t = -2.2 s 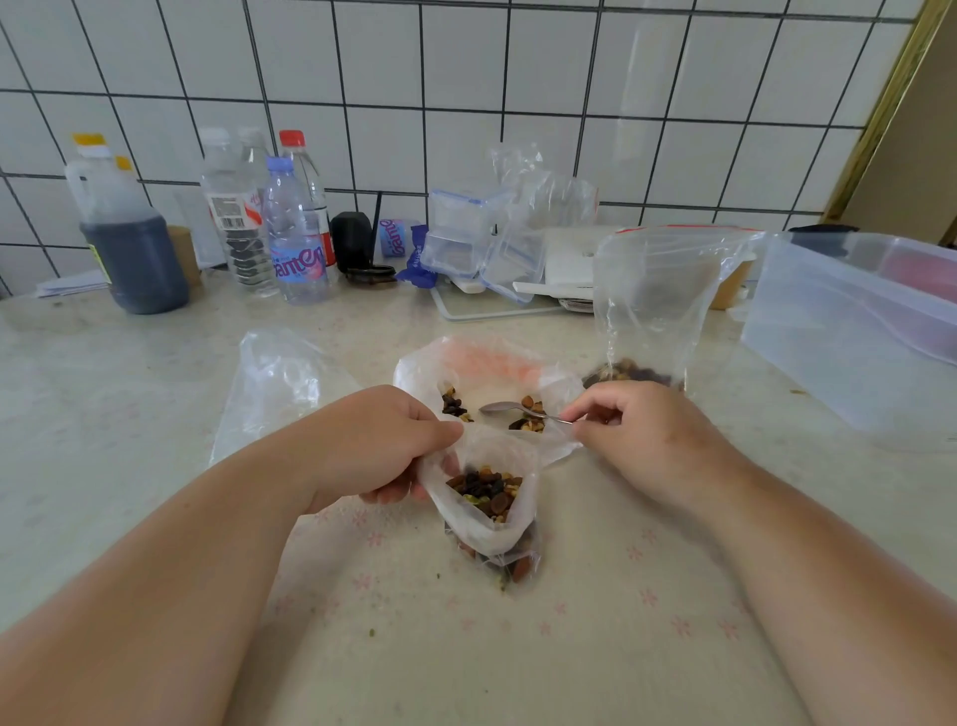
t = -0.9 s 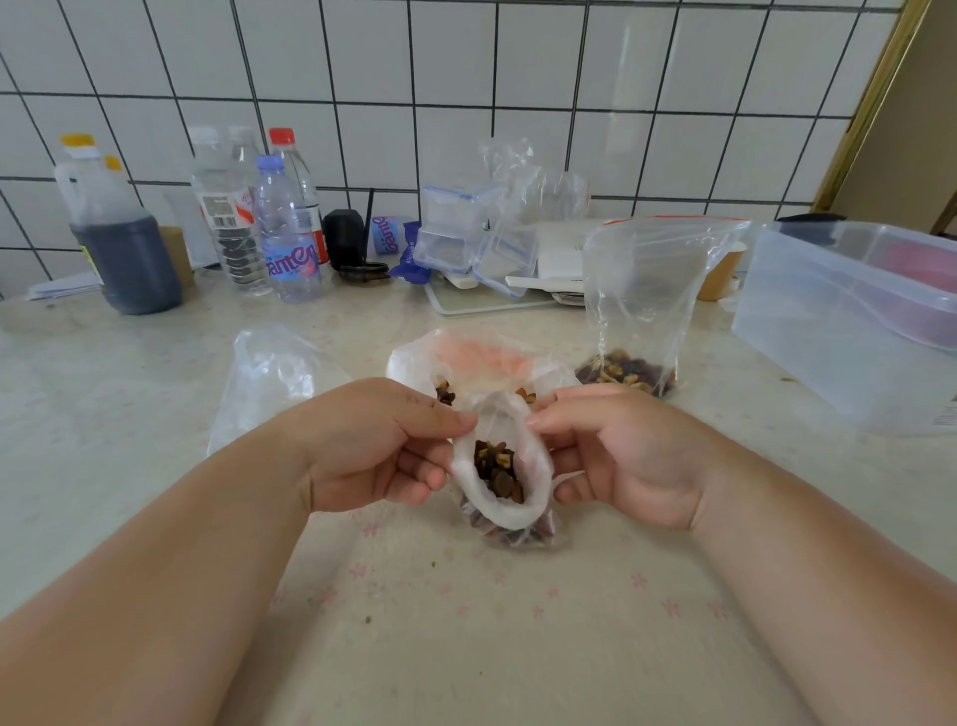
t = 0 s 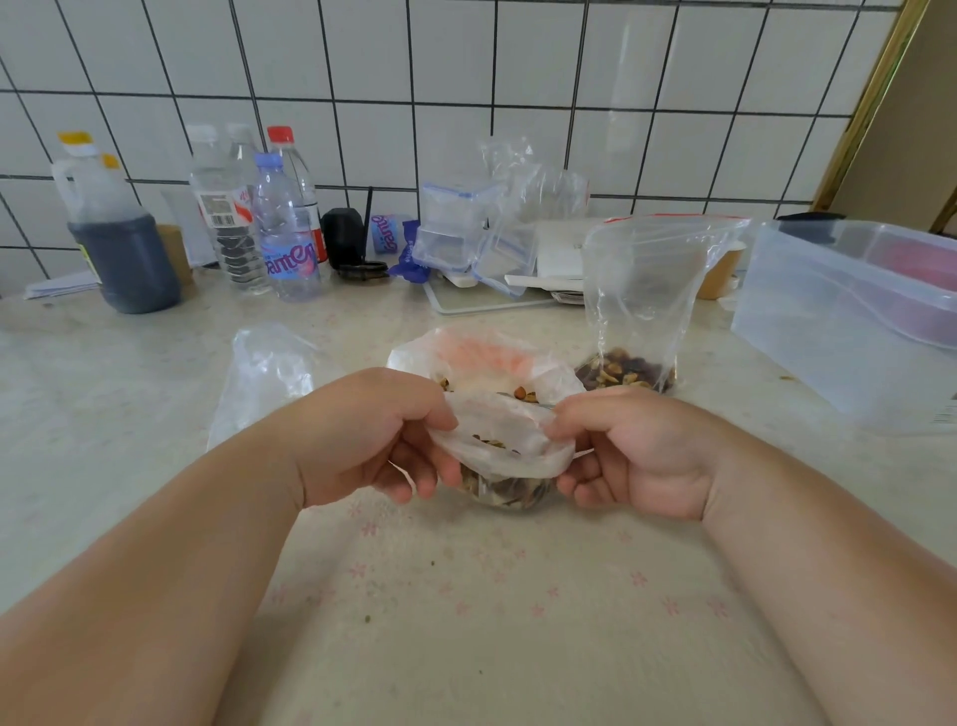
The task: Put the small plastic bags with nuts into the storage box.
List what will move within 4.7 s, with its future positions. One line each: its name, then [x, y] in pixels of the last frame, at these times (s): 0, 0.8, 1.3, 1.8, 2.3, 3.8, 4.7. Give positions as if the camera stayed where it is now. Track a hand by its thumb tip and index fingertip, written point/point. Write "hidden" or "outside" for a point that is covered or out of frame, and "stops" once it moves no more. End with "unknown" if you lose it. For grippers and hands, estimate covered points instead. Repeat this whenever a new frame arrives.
clear zip bag full of nuts: [504, 452] [505, 458] [505, 460] [517, 463] [507, 450] [512, 433] [507, 440]
left hand: [450, 432]/[462, 454] [445, 433]/[428, 439] [455, 425]/[451, 441] [482, 430]/[481, 437] [455, 408]/[451, 433] [464, 385]/[475, 396] [457, 378]/[441, 398]
right hand: [537, 439]/[537, 447] [562, 441]/[543, 425] [561, 447]/[535, 433] [530, 420]/[542, 415] [545, 398]/[563, 419] [569, 369]/[578, 382] [562, 386]/[573, 392]

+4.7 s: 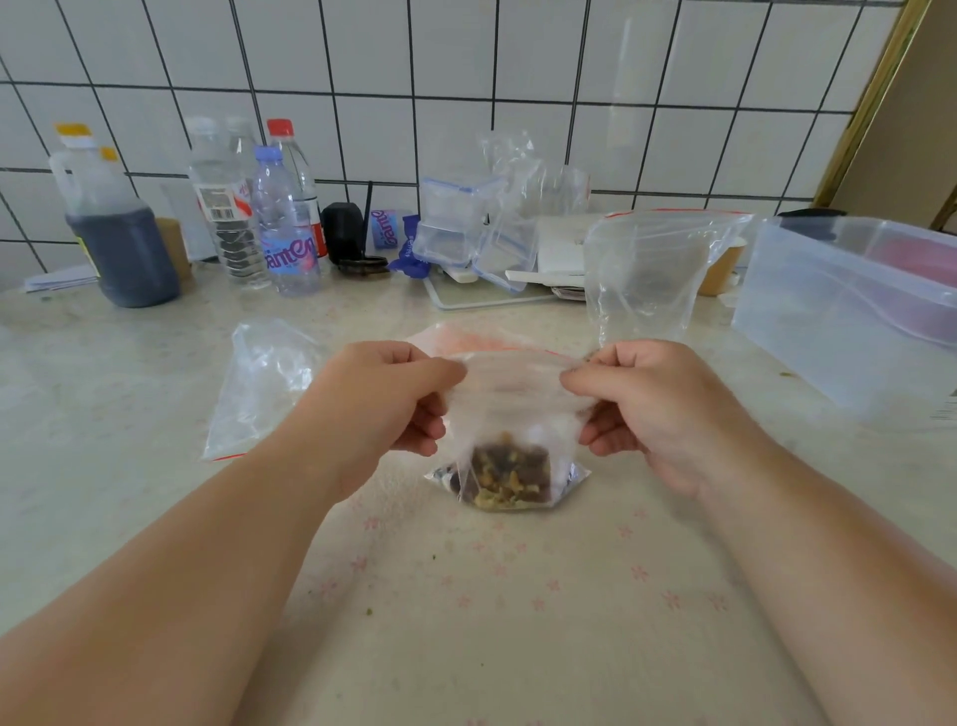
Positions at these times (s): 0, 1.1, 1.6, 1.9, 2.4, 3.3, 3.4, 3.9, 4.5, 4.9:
clear zip bag full of nuts: [508, 436] [513, 439] [518, 440] [511, 448] [517, 416] [510, 426] [514, 422] [525, 394] [556, 396] [594, 396]
left hand: [458, 373]/[443, 393] [452, 406]/[446, 403] [485, 390]/[463, 399] [451, 392]/[437, 396] [483, 368]/[486, 376] [451, 365]/[450, 366] [442, 352]/[449, 349] [440, 278]/[454, 282] [495, 261]/[507, 267] [505, 256]/[522, 265]
right hand: [564, 382]/[575, 387] [540, 404]/[575, 414] [563, 390]/[586, 385] [560, 384]/[601, 400] [552, 385]/[560, 356] [569, 362]/[577, 373] [585, 356]/[589, 359] [631, 309]/[632, 316] [669, 306]/[677, 300] [728, 303]/[709, 287]

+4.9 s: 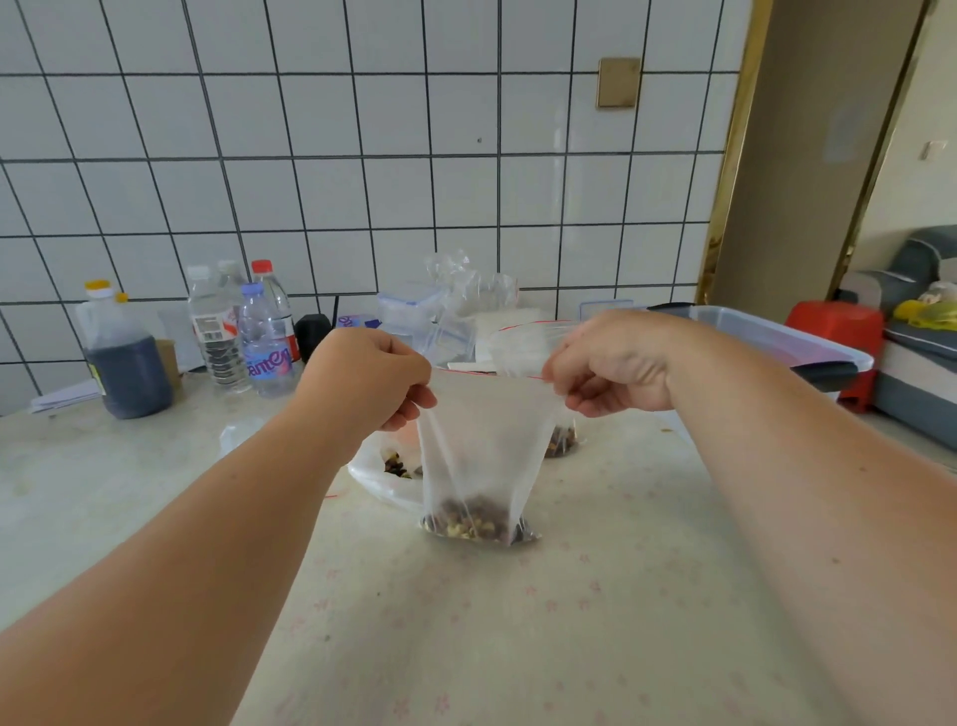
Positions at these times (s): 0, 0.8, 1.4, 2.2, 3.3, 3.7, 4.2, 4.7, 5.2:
clear zip bag full of nuts: [481, 461] [481, 462] [571, 412] [553, 405] [533, 414] stops
crumpled clear zip bag: [242, 437] [242, 437] [242, 437] [242, 437] [262, 472] [262, 471] [318, 420] [424, 431] [421, 436]
left hand: [412, 374]/[423, 379] [410, 374]/[417, 381] [497, 345]/[500, 345] [490, 350]/[493, 345] [242, 528]/[257, 492] [238, 502]/[246, 504] [261, 428]/[277, 419] [381, 461]/[380, 460] [394, 457]/[401, 457]
right hand: [558, 393]/[547, 383] [545, 406]/[544, 404] [609, 334]/[619, 332] [598, 339]/[595, 322] [324, 501]/[308, 478] [319, 491]/[308, 501] [375, 410]/[360, 394] [483, 456]/[490, 454] [483, 456]/[485, 455]

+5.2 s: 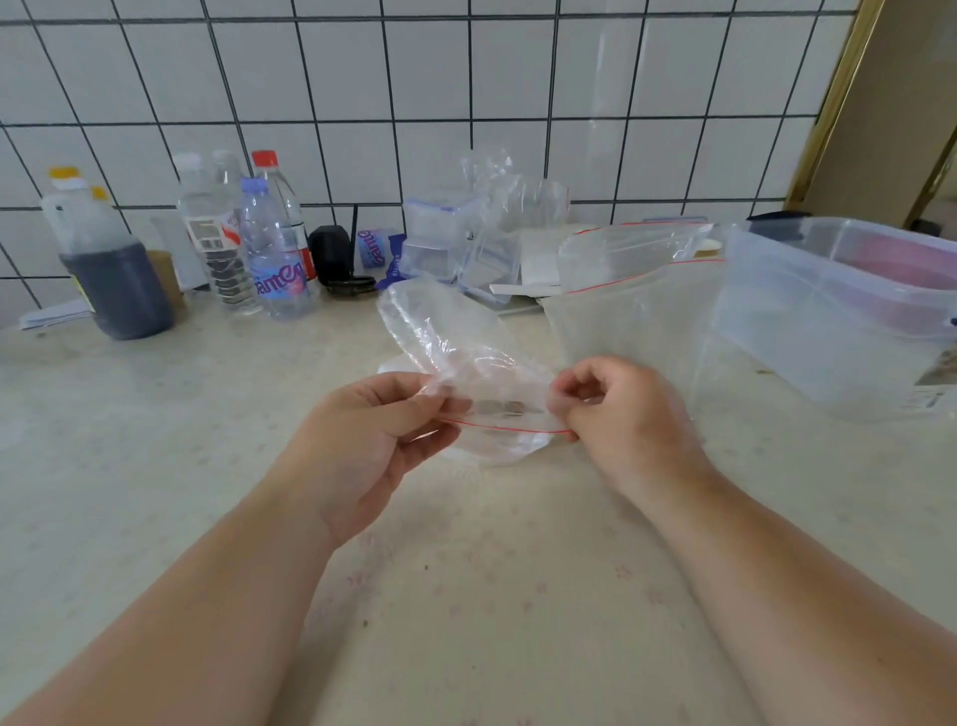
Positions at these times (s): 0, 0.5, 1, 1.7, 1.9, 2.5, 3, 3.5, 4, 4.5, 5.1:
crumpled clear zip bag: [476, 370] [481, 396] [478, 411] [475, 411] [489, 406] [477, 380] [481, 412] [505, 383] [496, 398] [493, 409] [507, 406]
left hand: [444, 395]/[453, 396] [415, 393]/[430, 393] [438, 396]/[435, 410] [410, 398]/[412, 411] [430, 392]/[424, 401] [410, 386]/[415, 384] [434, 405]/[417, 425] [440, 385]/[449, 384] [425, 389]/[461, 374] [455, 431]/[430, 427] [446, 425]/[441, 418]
right hand: [550, 397]/[555, 396] [564, 390]/[532, 373] [520, 447]/[507, 402] [520, 430]/[562, 429] [560, 397]/[565, 391] [562, 397]/[559, 396] [525, 393]/[545, 419] [558, 387]/[580, 384] [578, 385]/[557, 385] [523, 404]/[539, 412] [598, 396]/[610, 399]

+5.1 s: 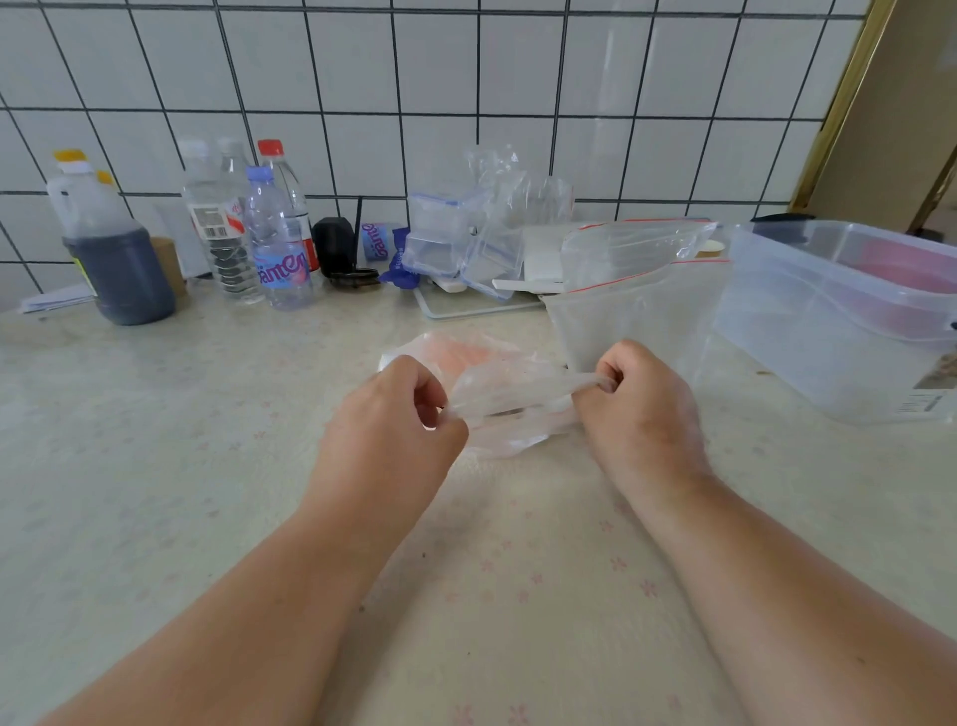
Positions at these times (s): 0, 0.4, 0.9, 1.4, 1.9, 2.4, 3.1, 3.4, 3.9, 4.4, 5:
metal spoon: [523, 410] [523, 410] [523, 410] [523, 410] [523, 410] [523, 410] [523, 410] [523, 410] [523, 410] [521, 404] [502, 368]
crumpled clear zip bag: [508, 397] [500, 395] [495, 389] [501, 394] [501, 419] [490, 450] [481, 484] [481, 477] [475, 486] [456, 484] [456, 478]
left hand: [447, 415]/[442, 407] [452, 390]/[439, 395] [439, 384]/[459, 362] [469, 414]/[446, 381] [433, 439]/[445, 415] [444, 429]/[450, 426] [468, 448]/[445, 458] [420, 453]/[418, 453] [454, 435]/[428, 443] [427, 431]/[411, 456] [409, 442]/[385, 465]
right hand: [599, 390]/[610, 394] [556, 391]/[589, 384] [546, 382]/[554, 390] [554, 379]/[565, 381] [571, 395]/[577, 385] [508, 403]/[533, 376] [506, 449]/[508, 441] [519, 471]/[516, 443] [511, 470]/[505, 438] [566, 421]/[560, 402] [531, 350]/[534, 381]

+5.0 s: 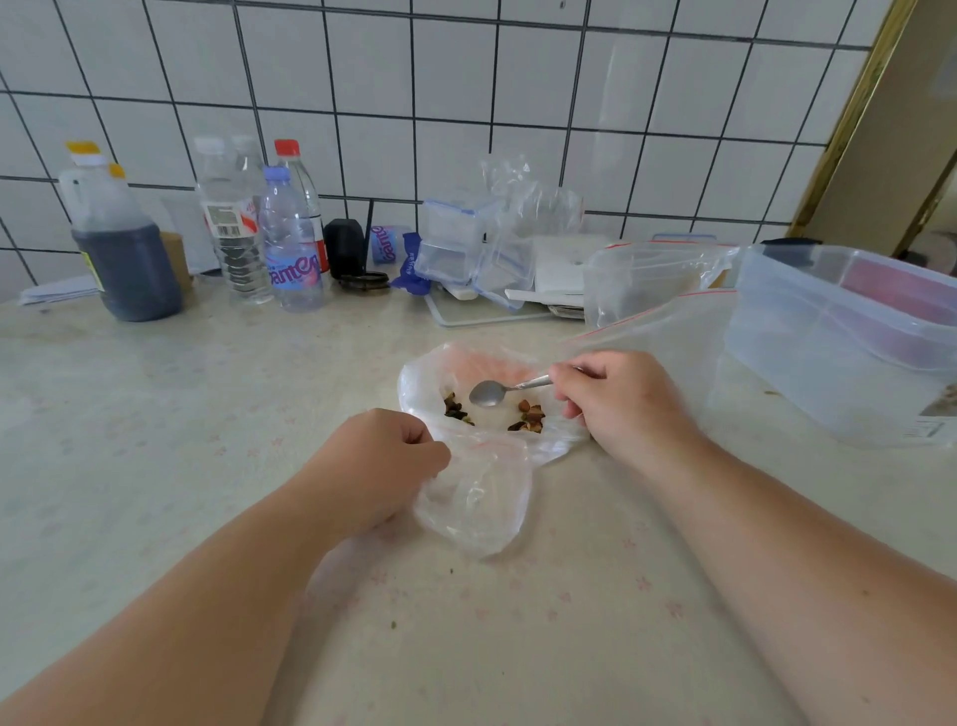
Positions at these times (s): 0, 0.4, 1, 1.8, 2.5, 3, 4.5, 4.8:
metal spoon: [529, 385] [509, 392] [513, 411] [533, 394] [541, 402] [511, 396] [515, 443] [534, 414]
left hand: [431, 455]/[407, 477] [438, 455]/[422, 473] [444, 450]/[435, 474] [454, 434]/[437, 473] [444, 444]/[438, 476] [446, 440]/[443, 475] [436, 446]/[428, 481] [427, 427]/[414, 478]
right hand: [556, 367]/[557, 398] [544, 374]/[532, 384] [534, 386]/[528, 410] [585, 359]/[567, 378] [595, 347]/[565, 373] [542, 381]/[521, 386] [530, 396]/[523, 424] [578, 365]/[553, 387]

